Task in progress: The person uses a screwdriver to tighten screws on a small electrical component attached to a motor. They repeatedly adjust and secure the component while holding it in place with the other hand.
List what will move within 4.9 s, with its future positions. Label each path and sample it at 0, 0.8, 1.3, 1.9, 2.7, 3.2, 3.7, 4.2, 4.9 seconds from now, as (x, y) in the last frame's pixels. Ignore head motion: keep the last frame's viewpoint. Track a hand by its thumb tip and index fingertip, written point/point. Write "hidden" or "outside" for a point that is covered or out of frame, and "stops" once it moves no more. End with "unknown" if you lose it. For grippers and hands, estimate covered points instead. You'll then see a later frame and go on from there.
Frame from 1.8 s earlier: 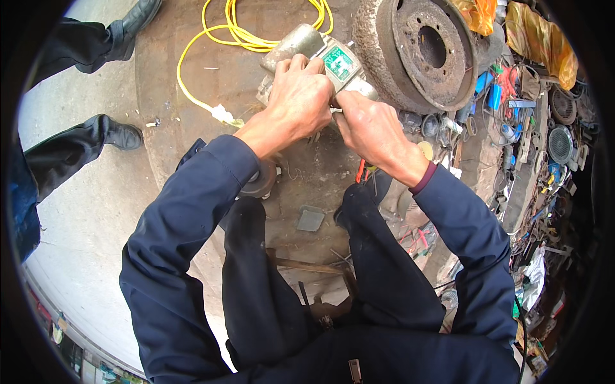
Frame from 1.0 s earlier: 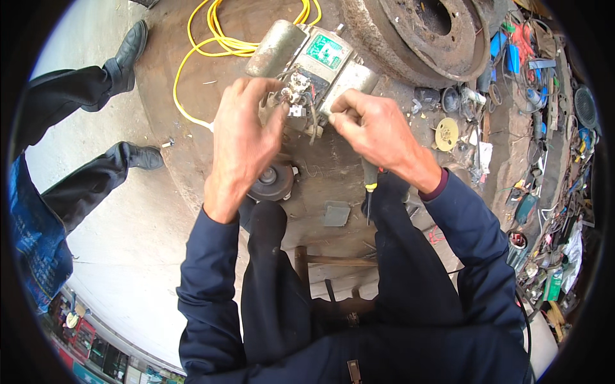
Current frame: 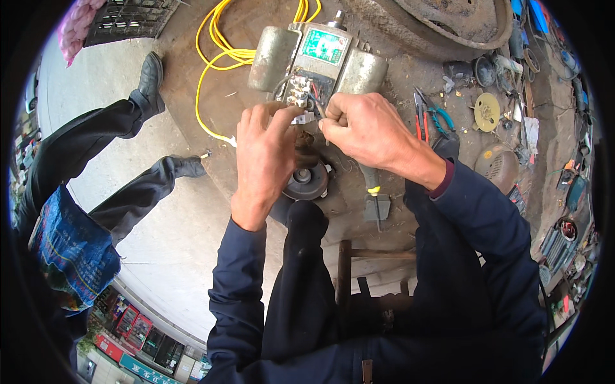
gray and yellow screwdriver: (372, 184) (396, 150) (417, 116) (406, 66) (387, 65) (383, 63) (388, 115) (384, 115) (373, 134)
old dirty terminal block: (299, 93) (288, 90) (281, 90) (288, 93) (297, 90) (291, 93) (287, 93) stops
left hand: (293, 131)/(297, 110) (287, 103)/(271, 84) (274, 106)/(260, 81) (286, 105)/(270, 75) (287, 106)/(276, 81) (283, 108)/(274, 88) (283, 106)/(274, 91) stops
right hand: (327, 121)/(340, 123) (308, 162)/(304, 153) (424, 24)/(402, 15) outside (427, 0)/outside (420, 9)/outside (404, 115)/(401, 105) (418, 103)/(402, 109) (384, 138)/(374, 134)

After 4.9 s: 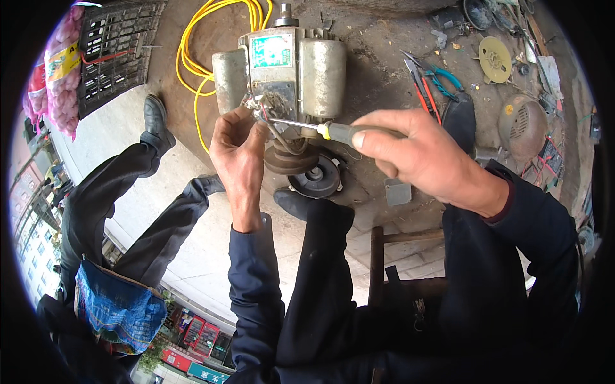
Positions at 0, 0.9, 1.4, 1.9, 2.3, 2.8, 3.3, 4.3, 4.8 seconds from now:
gray and yellow screwdriver: (344, 133) (337, 136) (337, 136) (335, 133) (341, 144) (348, 136) (374, 83) (364, 143) (385, 155)
yellow power cable: (198, 71) (198, 71) (198, 71) (198, 71) (198, 71) (198, 71) (198, 71) (198, 71) (193, 90)
old dirty terminal block: (257, 107) (256, 109) (254, 109) (255, 108) (261, 111) (281, 106) (271, 111) (266, 112) (254, 143)
left hand: (261, 121)/(250, 112) (259, 122)/(247, 113) (258, 122)/(246, 114) (258, 123)/(245, 114) (264, 126)/(254, 118) (278, 119)/(264, 113) (272, 120)/(260, 113) (268, 124)/(244, 109) (260, 154)/(235, 141)
right hand: (354, 136)/(350, 130) (353, 178)/(348, 133) (366, 166)/(348, 137) (369, 171)/(352, 139) (382, 174)/(362, 146) (376, 156)/(368, 124) (427, 58)/(417, 17) (280, 105)/(297, 101) (298, 105)/(309, 106)

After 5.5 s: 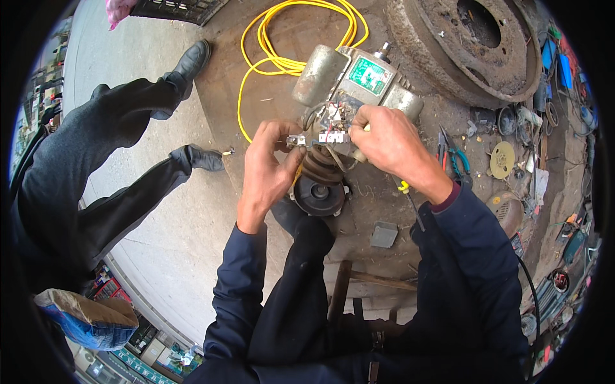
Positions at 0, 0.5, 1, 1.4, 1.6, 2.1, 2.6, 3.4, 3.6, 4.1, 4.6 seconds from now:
gray and yellow screwdriver: (405, 187) (374, 136) hidden hidden hidden hidden hidden hidden hidden hidden hidden
white terminal block: (333, 138) (333, 138) (333, 138) (333, 138) (342, 131) (327, 128) (319, 115) (326, 124) stops
old dirty terminal block: (296, 140) (358, 75) (364, 90) stops
left hand: (299, 151)/(297, 134) (349, 81)/(363, 62) (332, 141)/(338, 129) (327, 144)/(326, 119) (327, 142)/(335, 120) (315, 135)/(319, 120) (313, 115)/(310, 106) (325, 145)/(330, 150) (333, 137)/(337, 147) (333, 139)/(329, 142) (324, 142)/(336, 146)
right hand: (359, 127)/(362, 128) (358, 133)/(370, 133) (376, 105)/(388, 108) (358, 144)/(365, 143) (363, 153)/(368, 153) (358, 129)/(359, 126) (351, 128)/(352, 124) (351, 131)/(354, 131) stops

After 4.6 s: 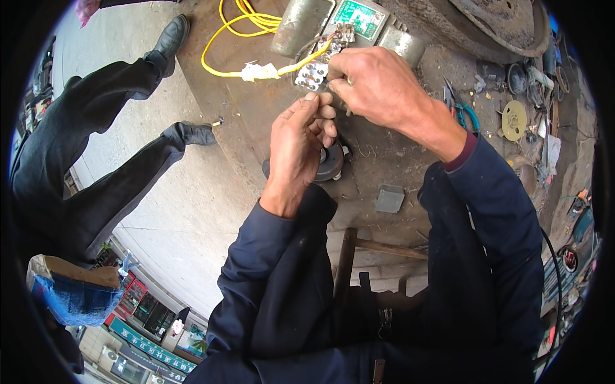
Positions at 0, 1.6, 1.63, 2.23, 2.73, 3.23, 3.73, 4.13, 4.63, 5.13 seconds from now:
gray and yellow screwdriver: hidden (367, 70) (371, 69) (375, 73) (401, 94) (422, 114) (441, 119) hidden hidden hidden
white terminal block: (311, 76) (311, 76) (311, 76) (311, 76) (311, 76) (308, 85) (317, 104) (314, 96) (293, 90) (294, 92)
left hand: (312, 96)/(326, 100) (323, 91)/(327, 100) (323, 91)/(327, 99) (320, 93)/(324, 100) (308, 93)/(296, 59) (298, 100)/(307, 69) (306, 115)/(303, 98) (310, 111)/(295, 84) (298, 100)/(281, 86) (296, 101)/(287, 87)
right hand: (343, 76)/(347, 79) (349, 71)/(344, 69) (352, 69)/(346, 66) (361, 71)/(354, 66) (347, 81)/(350, 80) (340, 85)/(343, 85) (350, 99)/(351, 93) (350, 98)/(353, 92) (341, 79)/(342, 80) (336, 79)/(338, 79)

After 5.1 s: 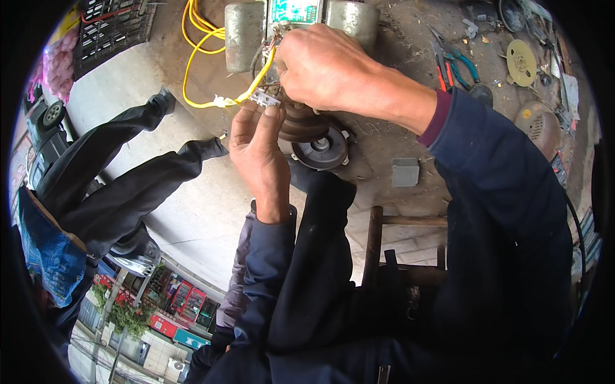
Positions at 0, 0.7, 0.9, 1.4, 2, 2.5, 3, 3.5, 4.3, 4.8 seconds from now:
white terminal block: (264, 99) (268, 108) (272, 112) (279, 118) (277, 120) (275, 125) (273, 125) (275, 125) (273, 121) (277, 116)
left hand: (267, 108)/(258, 96) (276, 114)/(268, 105) (278, 116)/(274, 108) (287, 124)/(275, 113) (284, 126)/(272, 112) (284, 129)/(270, 113) (283, 128)/(268, 114) (284, 130)/(268, 115) (284, 127)/(267, 115) (287, 122)/(269, 110)
right hand: (297, 75)/(301, 73) (300, 85)/(302, 85) (300, 88)/(303, 89) (299, 97)/(305, 95) (299, 103)/(302, 101) (297, 110)/(299, 103) (298, 115)/(297, 104) (298, 112)/(297, 104) (298, 114)/(293, 106) (299, 104)/(297, 95)

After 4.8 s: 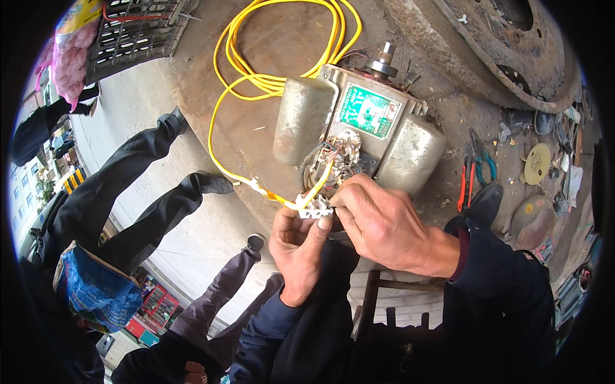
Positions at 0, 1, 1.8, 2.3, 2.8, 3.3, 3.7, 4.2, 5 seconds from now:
gray and yellow screwdriver: hidden (369, 203) (424, 194) (451, 175) (434, 172) (433, 211) (438, 218) (430, 202) (437, 209)
white terminal block: (314, 207) (320, 191) (318, 187) (316, 188) stops
left hand: (325, 219)/(306, 197) (327, 201)/(312, 181) (323, 199)/(313, 180) (321, 198)/(312, 184) (321, 199)/(312, 186) (320, 198)/(310, 182) stops
right hand: (343, 210)/(344, 203) (352, 197)/(341, 194) (396, 180)/(372, 174) (520, 127)/(524, 107) (496, 130)/(499, 117) (484, 199)/(489, 165) (476, 214)/(475, 172) (458, 196)/(473, 165) (474, 202)/(475, 169)

